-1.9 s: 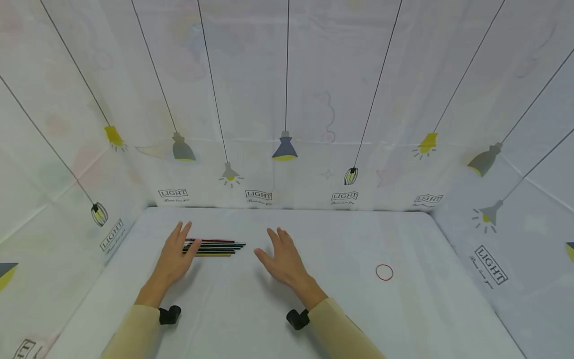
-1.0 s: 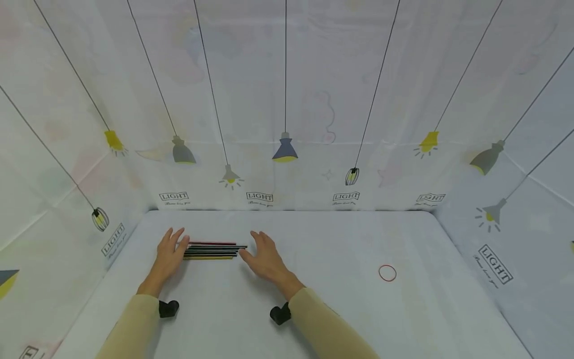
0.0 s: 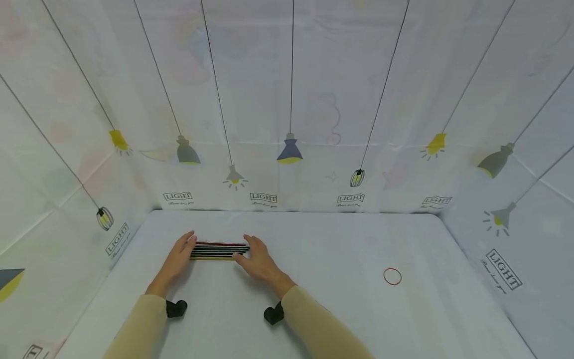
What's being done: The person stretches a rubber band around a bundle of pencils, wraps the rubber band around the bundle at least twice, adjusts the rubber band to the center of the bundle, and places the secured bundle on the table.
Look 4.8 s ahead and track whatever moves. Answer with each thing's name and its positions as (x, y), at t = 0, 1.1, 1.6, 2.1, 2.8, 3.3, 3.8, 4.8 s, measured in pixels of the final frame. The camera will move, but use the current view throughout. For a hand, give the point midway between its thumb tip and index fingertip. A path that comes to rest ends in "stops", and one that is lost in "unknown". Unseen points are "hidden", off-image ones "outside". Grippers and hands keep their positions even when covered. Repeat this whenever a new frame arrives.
bundle of pencils: (218, 251) (223, 252) (223, 253) (223, 256) (224, 261) stops
left hand: (203, 233) (212, 234) (218, 247) (218, 252) (219, 260) stops
right hand: (248, 243) (247, 245) (247, 249) (251, 253) (252, 260) stops

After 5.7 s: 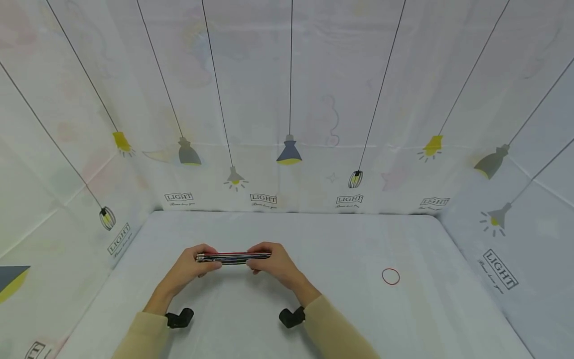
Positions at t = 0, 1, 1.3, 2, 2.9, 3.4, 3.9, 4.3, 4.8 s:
bundle of pencils: (233, 257) (242, 256) (243, 257) (246, 256) (251, 257) (255, 257) (261, 259) (267, 259) (274, 256)
left hand: (229, 258) (238, 254) (238, 251) (241, 252) (247, 254) (251, 255) (257, 257) (261, 255) (269, 252)
right hand: (255, 256) (267, 247) (267, 249) (267, 253) (272, 255) (275, 254) (280, 256) (288, 252) (295, 252)

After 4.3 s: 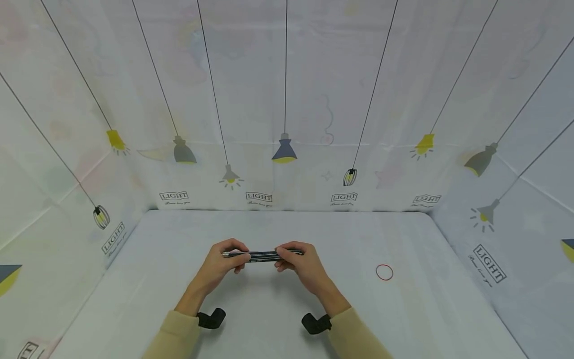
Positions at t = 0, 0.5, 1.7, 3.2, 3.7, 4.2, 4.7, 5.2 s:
bundle of pencils: (263, 256) (269, 253) (279, 256) (292, 257) (293, 258) (292, 260) (288, 260) (287, 259)
left hand: (257, 252) (264, 249) (274, 251) (288, 255) (290, 256) (288, 258) (284, 258) (283, 258)
right hand: (284, 249) (290, 249) (298, 253) (309, 257) (311, 257) (320, 258) (340, 260) (364, 261)

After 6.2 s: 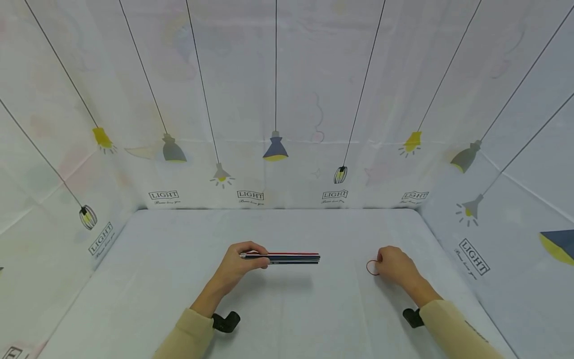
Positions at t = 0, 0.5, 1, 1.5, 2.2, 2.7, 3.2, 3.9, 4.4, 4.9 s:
red rubber band: (374, 267) (374, 267) (375, 268) (376, 268) (372, 267) (363, 263) (343, 263) (326, 270) (320, 266) (319, 263)
right hand: (384, 263) (386, 262) (386, 264) (385, 265) (377, 263) (368, 257) (350, 258) (331, 266) (325, 261) (324, 255)

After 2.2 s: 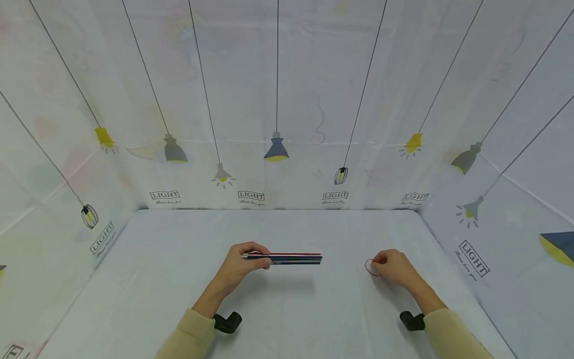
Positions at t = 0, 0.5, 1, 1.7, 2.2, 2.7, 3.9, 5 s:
red rubber band: (372, 267) (364, 263) (343, 263) (327, 270) (321, 266) (320, 263) (314, 260) (307, 253)
right hand: (377, 264) (368, 258) (350, 259) (331, 266) (325, 262) (325, 256) (300, 266) (316, 269)

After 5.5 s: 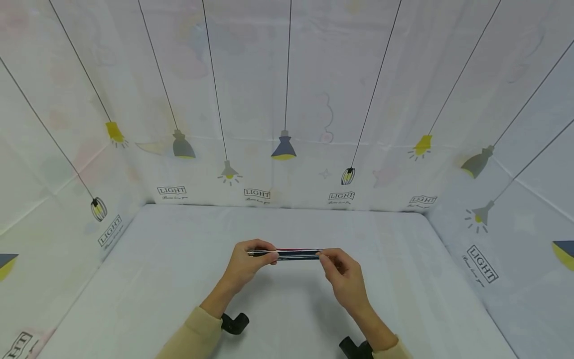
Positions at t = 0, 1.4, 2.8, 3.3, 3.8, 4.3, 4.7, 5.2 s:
bundle of pencils: (286, 254) (288, 247) (299, 267) (298, 264) (294, 261) (295, 261) (301, 265) (296, 263)
red rubber band: (318, 254) (316, 250) (332, 270) (331, 267) (327, 263) (327, 263) (330, 268) (326, 264)
left hand: (284, 252) (285, 246) (291, 260) (292, 260) (288, 258) (289, 259) (295, 260) (290, 260)

